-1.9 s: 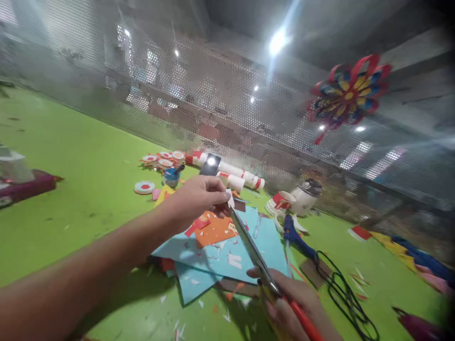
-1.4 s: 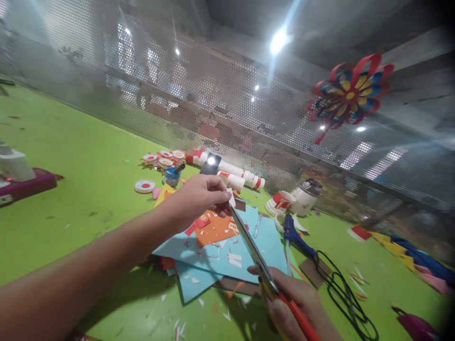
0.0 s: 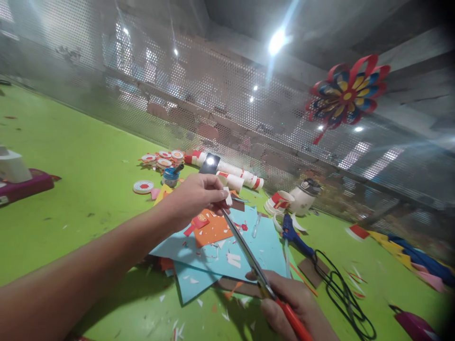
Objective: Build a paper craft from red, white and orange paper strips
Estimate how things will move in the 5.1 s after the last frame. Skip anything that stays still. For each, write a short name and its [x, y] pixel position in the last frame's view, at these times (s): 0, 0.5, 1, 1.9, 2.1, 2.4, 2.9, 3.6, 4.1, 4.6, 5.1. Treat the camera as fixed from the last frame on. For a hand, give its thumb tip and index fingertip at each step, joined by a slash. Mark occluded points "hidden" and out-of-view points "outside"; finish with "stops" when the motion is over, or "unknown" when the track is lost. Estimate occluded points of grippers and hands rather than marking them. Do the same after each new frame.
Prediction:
red and yellow handled scissors: [264, 282] [267, 282] [276, 253] [271, 251] [270, 250] [270, 254] [263, 228] stops
small white paper piece: [227, 198] [228, 192] [228, 194] [231, 210] [232, 213] [232, 208] hidden hidden [243, 243] [245, 248] [248, 247]
small white paper piece: [234, 260] [234, 260] [234, 260] [234, 260] [234, 260] [234, 260] [232, 260] [232, 257] [244, 246] [246, 252] [250, 249]
left hand: [232, 196]/[226, 199] [233, 187]/[225, 193] [237, 192]/[222, 194] [234, 219]/[232, 210] [236, 218]/[231, 215] [237, 217]/[232, 217] [235, 228]/[232, 232] [239, 239]/[236, 242] [244, 254]/[240, 261] [243, 262]/[244, 273] [251, 265]/[246, 274]
right hand: [260, 305]/[249, 276] [250, 292]/[243, 279] [274, 252]/[266, 238] [271, 249]/[271, 240] [272, 252]/[272, 243] [269, 254]/[273, 250] [235, 269]/[236, 263] [237, 266]/[237, 269] [252, 253]/[245, 255] [252, 252]/[246, 253] [250, 249]/[246, 241]

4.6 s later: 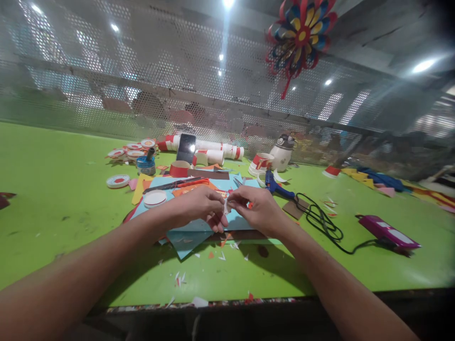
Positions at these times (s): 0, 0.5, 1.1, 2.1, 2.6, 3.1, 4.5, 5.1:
left hand: [226, 213]/[228, 221] [232, 213]/[230, 221] [228, 218]/[229, 222] [229, 210]/[225, 219] [225, 209]/[226, 220] [228, 207]/[226, 210] [234, 200]/[234, 213] [234, 200]/[237, 211]
right hand: [233, 203]/[228, 206] [230, 201]/[226, 196] [229, 197]/[235, 206] [232, 199]/[237, 206] [233, 198]/[238, 206] [233, 198]/[239, 205] [232, 193]/[238, 203] [233, 196]/[235, 204]

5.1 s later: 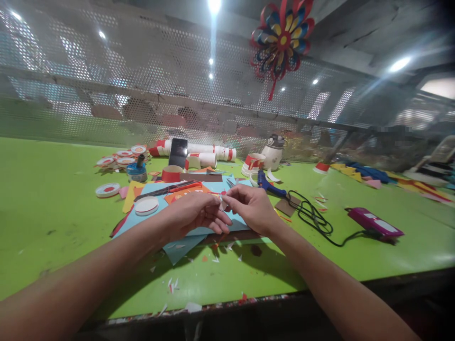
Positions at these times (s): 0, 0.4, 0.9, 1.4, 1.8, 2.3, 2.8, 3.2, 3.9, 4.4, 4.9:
small white paper piece: [223, 204] [223, 202] [223, 201] [225, 200] [224, 203] [226, 202] [225, 199] [229, 199] [221, 197] [222, 197] [226, 194]
small white paper piece: [223, 204] [224, 202] [223, 201] [225, 200] [225, 203] [227, 202] [226, 200] [229, 199] [222, 197] [223, 197] [226, 194]
left hand: [224, 202]/[227, 213] [225, 204]/[229, 213] [230, 207]/[231, 213] [230, 204]/[227, 212] [232, 207]/[231, 217] [228, 200]/[234, 213] [230, 203]/[233, 214] [233, 200]/[237, 211] [231, 202]/[231, 210] [231, 205]/[231, 209] [232, 201]/[230, 207]
right hand: [223, 198]/[225, 206] [222, 198]/[224, 203] [221, 198]/[224, 201] [229, 191]/[229, 198] [224, 198]/[228, 204] [229, 195]/[232, 201] [230, 197]/[232, 201] [229, 191]/[230, 200] [223, 197]/[222, 194] [225, 198]/[224, 199] [231, 191]/[227, 187]

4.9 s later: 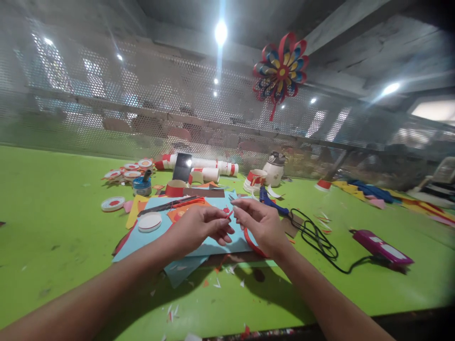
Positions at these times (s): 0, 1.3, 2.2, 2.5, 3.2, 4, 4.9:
red and yellow handled scissors: [249, 237] [249, 237] [249, 237] [249, 237] [249, 219] [250, 203] [236, 225]
small white paper piece: [230, 214] [232, 226] [229, 213] [225, 211] [194, 169] [194, 171] [200, 179]
small white paper piece: [230, 214] [232, 226] [230, 213] [226, 211] [194, 169] [194, 171] [200, 179]
left hand: [235, 222]/[233, 227] [229, 214]/[239, 239] [234, 214]/[229, 228] [230, 213]/[223, 227] [197, 169]/[191, 184] [195, 173]/[198, 180] [205, 185]/[205, 197]
right hand: [235, 211]/[231, 207] [238, 218]/[235, 228] [231, 212]/[230, 221] [227, 209]/[227, 222] [260, 231]/[249, 219] [248, 219]/[241, 210] [228, 236]/[219, 226]

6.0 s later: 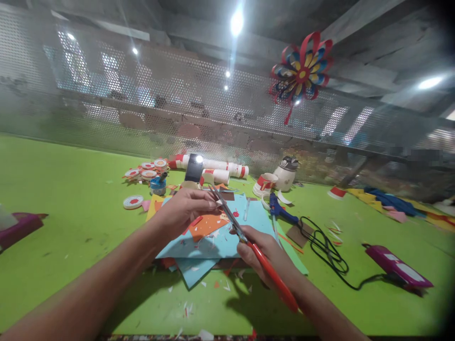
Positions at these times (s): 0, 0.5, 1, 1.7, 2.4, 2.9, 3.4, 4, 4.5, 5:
red and yellow handled scissors: [247, 242] [247, 242] [261, 229] [263, 231] [271, 253] stops
small white paper piece: [218, 203] [220, 203] [223, 205] [225, 208] [233, 219] [200, 191] [194, 197] hidden hidden hidden
small white paper piece: [218, 203] [219, 203] [223, 205] [225, 208] [234, 219] [242, 229] [238, 231] stops
round white paper cup base with red trim: [165, 221] [165, 221] [165, 221] [165, 221] [165, 221] [165, 221] [165, 221] [167, 221] [199, 227] [242, 216]
left hand: [220, 207]/[218, 209] [223, 207]/[216, 214] [225, 208]/[222, 213] [232, 210]/[226, 219] [240, 221]/[237, 230] [203, 191]/[202, 189] [193, 193]/[189, 198] [172, 229]/[176, 215] [204, 232]/[207, 209] [237, 228]/[265, 213]
right hand: [235, 245]/[236, 248] [236, 244]/[237, 252] [248, 229]/[246, 227] [262, 232]/[264, 227] [234, 218]/[235, 223] [242, 227]/[244, 232] [241, 225]/[240, 230] [246, 220]/[244, 220] [243, 218]/[241, 221] [253, 224]/[244, 223]

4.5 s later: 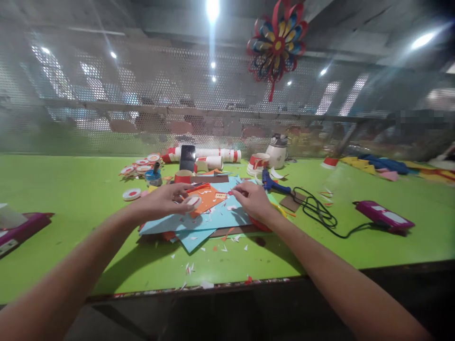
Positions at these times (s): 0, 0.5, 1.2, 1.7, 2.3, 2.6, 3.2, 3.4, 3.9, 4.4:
round white paper cup base with red trim: [192, 202] [225, 181] [221, 194] [215, 192] [215, 196] [216, 197] [208, 187] [209, 189] [212, 190] [214, 191]
blue hot glue gun: [271, 183] [271, 183] [271, 183] [269, 180] [273, 171] [295, 151] [245, 181] [242, 185] [243, 188] [245, 188]
left hand: [195, 203]/[198, 187] [224, 194]/[243, 172] [220, 186]/[227, 187] [210, 185]/[217, 184] [215, 187]/[217, 188] [215, 188]/[222, 191] [203, 180]/[210, 181] [204, 181]/[211, 183] [208, 182]/[215, 183] [210, 182]/[218, 185]
right hand: [234, 191]/[232, 194] [236, 187]/[230, 189] [240, 177]/[237, 187] [275, 188]/[271, 179] [279, 180]/[277, 172] [295, 165]/[298, 155] [240, 191]/[242, 202] [235, 193]/[240, 205] [237, 195]/[238, 200] [238, 195]/[243, 203]

